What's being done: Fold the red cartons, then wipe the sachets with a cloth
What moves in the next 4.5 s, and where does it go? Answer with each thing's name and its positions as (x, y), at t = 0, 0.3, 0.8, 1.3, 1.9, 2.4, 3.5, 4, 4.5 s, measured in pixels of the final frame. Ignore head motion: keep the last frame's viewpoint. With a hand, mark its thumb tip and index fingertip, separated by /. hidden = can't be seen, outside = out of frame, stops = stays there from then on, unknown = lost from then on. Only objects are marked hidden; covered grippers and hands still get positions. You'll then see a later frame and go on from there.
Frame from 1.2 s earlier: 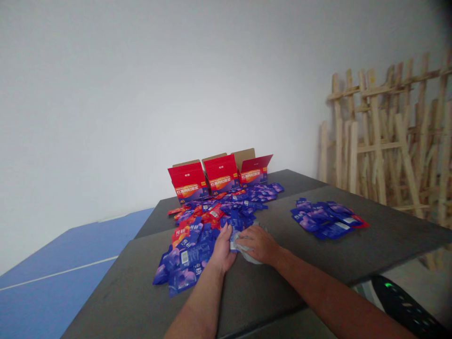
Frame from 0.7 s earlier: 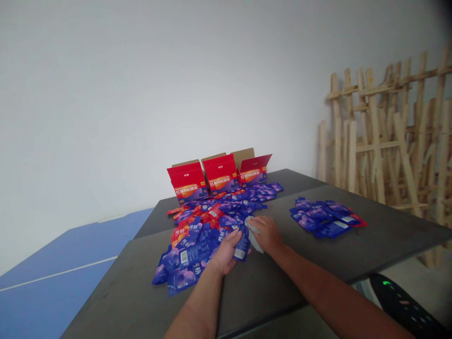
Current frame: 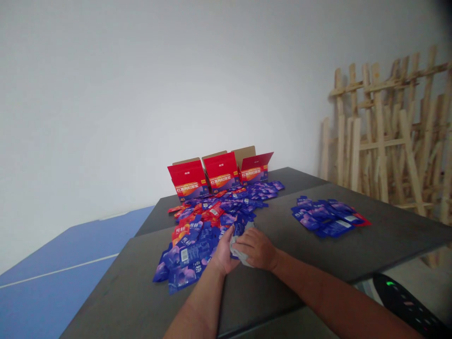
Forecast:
grey cloth: (242, 252) (250, 244) (256, 236) (246, 252) (255, 237) (249, 256) (254, 241) stops
purple sachet: (238, 232) (240, 249) (238, 241) (238, 242) (239, 243) (231, 233) (244, 228) hidden hidden
right hand: (241, 254)/(232, 249) (246, 234)/(242, 229) (254, 223)/(251, 219) (241, 248)/(237, 242) (252, 219)/(251, 219) (242, 241)/(240, 238) (249, 222)/(252, 227) unknown

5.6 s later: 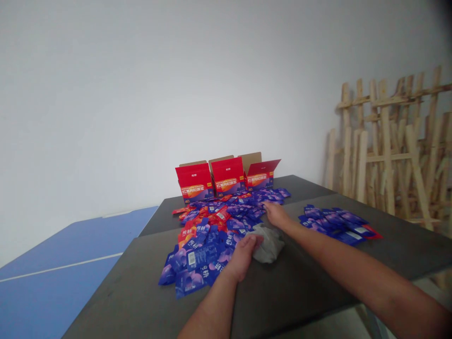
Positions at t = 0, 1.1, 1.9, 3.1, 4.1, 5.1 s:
grey cloth: (268, 245) (267, 242) (268, 244) (268, 248) (261, 260) (270, 240)
purple sachet: (261, 208) (237, 234) (250, 247) (249, 251) (240, 240) (236, 236)
left hand: (254, 237)/(261, 238) (230, 225)/(244, 226) (250, 235)/(256, 241) (253, 236)/(256, 245) (237, 230)/(249, 229) (235, 231)/(239, 224)
right hand: (265, 210)/(259, 205) (263, 234)/(260, 230) (260, 236)/(253, 230) (255, 236)/(251, 232) (248, 256)/(244, 251) (262, 229)/(259, 226)

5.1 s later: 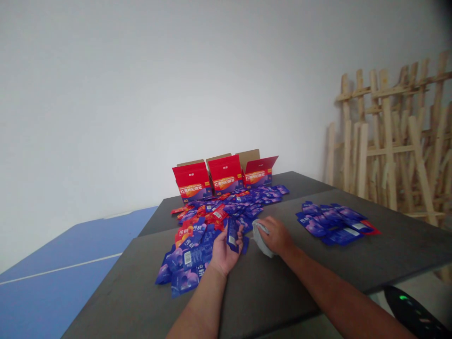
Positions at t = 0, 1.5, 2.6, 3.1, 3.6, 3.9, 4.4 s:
grey cloth: (261, 240) (261, 242) (256, 247) (255, 255) (261, 238) (262, 237) (254, 252)
purple sachet: (232, 234) (241, 239) (238, 240) (246, 238) (242, 241) (239, 243) (240, 236)
left hand: (231, 230)/(236, 223) (237, 229)/(245, 231) (236, 227)/(244, 237) (246, 231)/(254, 239) unknown
right hand: (258, 227)/(256, 224) (257, 231)/(254, 227) (253, 235)/(250, 230) (248, 247)/(244, 242) (259, 226)/(257, 222) (262, 223)/(259, 222) (250, 245)/(246, 241)

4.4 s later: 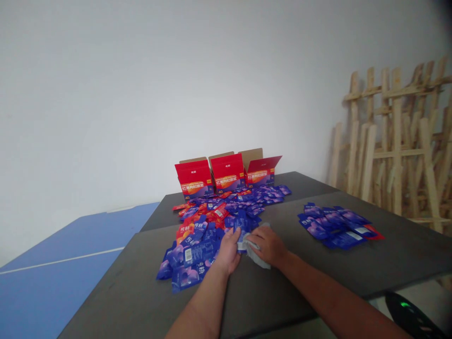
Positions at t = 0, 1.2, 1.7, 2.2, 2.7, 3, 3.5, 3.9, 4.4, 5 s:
purple sachet: (242, 236) (250, 239) (309, 215) (310, 222) stops
purple sachet: hidden hidden hidden hidden (234, 222) (235, 222) (244, 232) (240, 236) (237, 239) (244, 245)
left hand: (242, 228)/(245, 229) (249, 233)/(250, 227) (253, 236)/(254, 240) (256, 240)/(255, 241) (256, 243)/(254, 240) (256, 245)/(255, 241) (234, 225)/(251, 232) (233, 225)/(249, 230) (233, 225)/(244, 234) (246, 231)/(252, 243)
right hand: (250, 244)/(247, 240) (256, 230)/(259, 237) (312, 204)/(313, 213) (294, 206)/(298, 214) (239, 227)/(237, 218) (237, 226)/(236, 218) (247, 229)/(240, 227) (256, 235)/(252, 221) (253, 247)/(248, 240) (258, 233)/(251, 226)

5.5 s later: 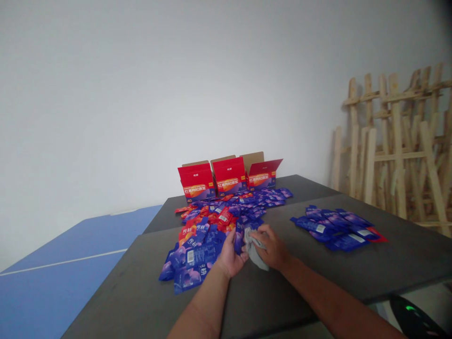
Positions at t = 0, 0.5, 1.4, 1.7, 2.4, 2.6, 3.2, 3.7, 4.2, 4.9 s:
grey cloth: (255, 250) (259, 244) (250, 263) (256, 253) (259, 245) (257, 248) (252, 257) (264, 238) (250, 259) (255, 249)
purple sachet: (239, 240) (238, 239) (236, 237) (240, 246) (235, 238) (234, 235) (242, 228) (248, 240) (243, 234) (235, 233)
right hand: (256, 243)/(249, 235) (259, 234)/(255, 227) (248, 257)/(242, 251) (254, 243)/(248, 236) (260, 234)/(256, 228) (257, 238)/(252, 233) (252, 250)/(243, 244) (267, 229)/(260, 222) (249, 253)/(241, 246) (255, 241)/(248, 233)

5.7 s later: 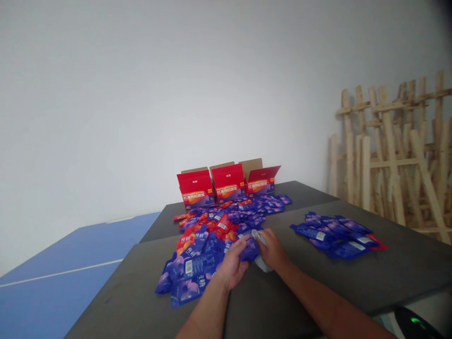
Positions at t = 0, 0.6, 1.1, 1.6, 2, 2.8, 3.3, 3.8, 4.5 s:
grey cloth: (261, 256) (265, 258) (265, 258) (265, 258) (265, 258) (265, 258) (265, 258) (259, 258) (257, 268)
purple sachet: (249, 248) (251, 245) (276, 222) (331, 226) hidden hidden hidden hidden hidden
purple sachet: hidden hidden hidden hidden hidden (252, 223) (250, 227) (239, 235) (236, 237)
left hand: (246, 241)/(249, 236) (251, 243)/(247, 237) (255, 247)/(242, 231) (258, 251)/(253, 239) (259, 254)/(260, 248) (261, 256)/(261, 251) (241, 237)/(253, 241) (247, 242)/(244, 234) (236, 235)/(244, 237)
right hand: (259, 238)/(256, 234) (257, 237)/(255, 244) (278, 217)/(279, 225) (327, 220)/(334, 224) (296, 217)/(297, 218) (260, 223)/(255, 224) (261, 232)/(253, 232) (254, 243)/(251, 231) (253, 268)/(245, 264)

